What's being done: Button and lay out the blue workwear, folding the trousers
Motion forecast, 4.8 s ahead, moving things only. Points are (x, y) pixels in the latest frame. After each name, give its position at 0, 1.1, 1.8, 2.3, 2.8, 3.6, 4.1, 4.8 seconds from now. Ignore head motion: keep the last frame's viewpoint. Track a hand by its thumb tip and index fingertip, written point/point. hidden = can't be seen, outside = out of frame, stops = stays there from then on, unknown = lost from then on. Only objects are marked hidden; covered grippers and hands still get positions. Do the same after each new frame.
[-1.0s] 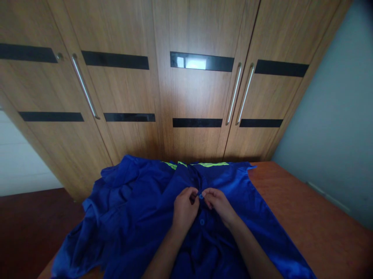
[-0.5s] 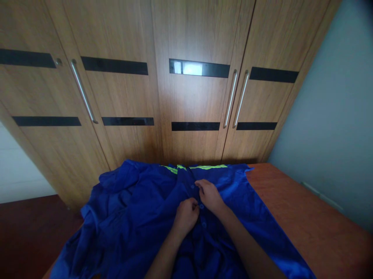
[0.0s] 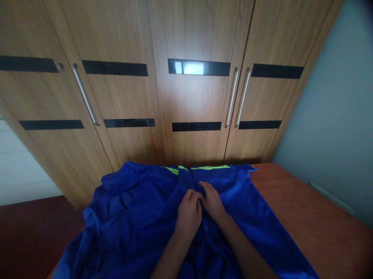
left hand: (196, 201)/(203, 200) (194, 188)/(197, 186) (193, 189)/(196, 187) (195, 191)/(199, 189) (197, 193)/(200, 192) (198, 193)/(196, 190) (198, 193)/(197, 191) (200, 198)/(200, 197)
right hand: (202, 192)/(198, 183) (200, 199)/(199, 193) (207, 186)/(203, 184) (204, 193)/(201, 188) (203, 201)/(200, 191) (200, 195)/(196, 192) (201, 189)/(199, 192) (202, 190)/(202, 192)

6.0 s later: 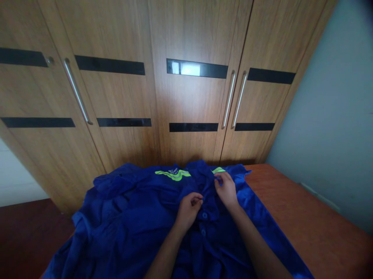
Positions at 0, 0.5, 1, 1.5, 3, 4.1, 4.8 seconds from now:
left hand: (203, 202)/(204, 200) (202, 199)/(201, 195) (199, 200)/(200, 198) (199, 208)/(205, 209) (194, 182)/(191, 179) (199, 172)/(196, 174) (199, 181)/(195, 184)
right hand: (214, 182)/(213, 178) (203, 194)/(200, 195) (202, 194)/(200, 195) (203, 186)/(205, 177) (209, 184)/(208, 182) (211, 176)/(208, 175) (203, 183)/(203, 181)

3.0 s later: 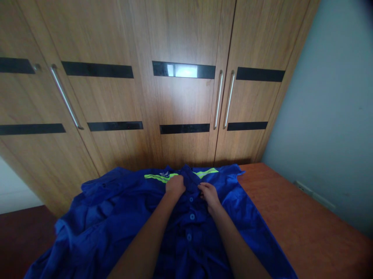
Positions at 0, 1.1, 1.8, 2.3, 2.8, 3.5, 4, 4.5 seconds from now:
left hand: (185, 185)/(182, 181) (187, 175)/(185, 177) (188, 184)/(184, 187) (187, 188)/(187, 188) (188, 189)/(190, 188) (186, 187)/(183, 186) (188, 192)/(186, 190) (188, 190)/(186, 189)
right hand: (199, 186)/(198, 185) (199, 178)/(198, 177) (192, 186)/(192, 184) (189, 189)/(190, 185) (186, 191)/(187, 184) (189, 192)/(186, 182) (191, 190)/(189, 189) (190, 187)/(189, 189)

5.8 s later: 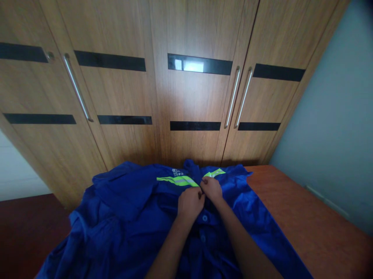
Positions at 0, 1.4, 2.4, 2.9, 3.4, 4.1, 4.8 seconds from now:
left hand: (204, 194)/(204, 197) (196, 171)/(195, 171) (199, 173)/(202, 174) (199, 176)/(203, 178) (200, 172)/(199, 174) (200, 176)/(201, 175) (202, 179)/(205, 179)
right hand: (204, 183)/(202, 186) (214, 172)/(212, 165) (206, 179)/(204, 171) (202, 185)/(201, 174) (200, 187)/(198, 171) (204, 176)/(202, 175) (207, 174)/(206, 179)

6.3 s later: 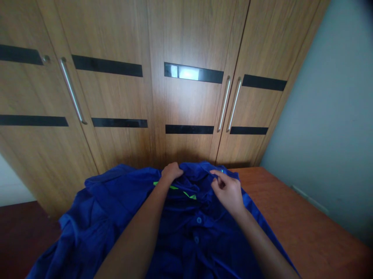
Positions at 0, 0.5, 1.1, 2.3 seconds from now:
right hand: (216, 179)/(210, 172) (222, 151)/(219, 147) (212, 183)/(210, 172) unknown

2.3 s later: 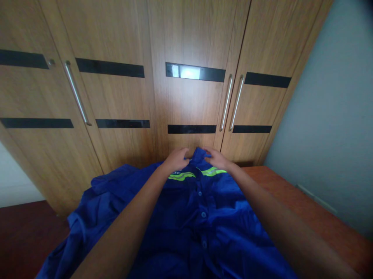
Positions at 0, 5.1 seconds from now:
blue work jacket with reflective stripe: (175, 217) (187, 248)
left hand: (191, 153)/(189, 148) (115, 272)/(118, 246)

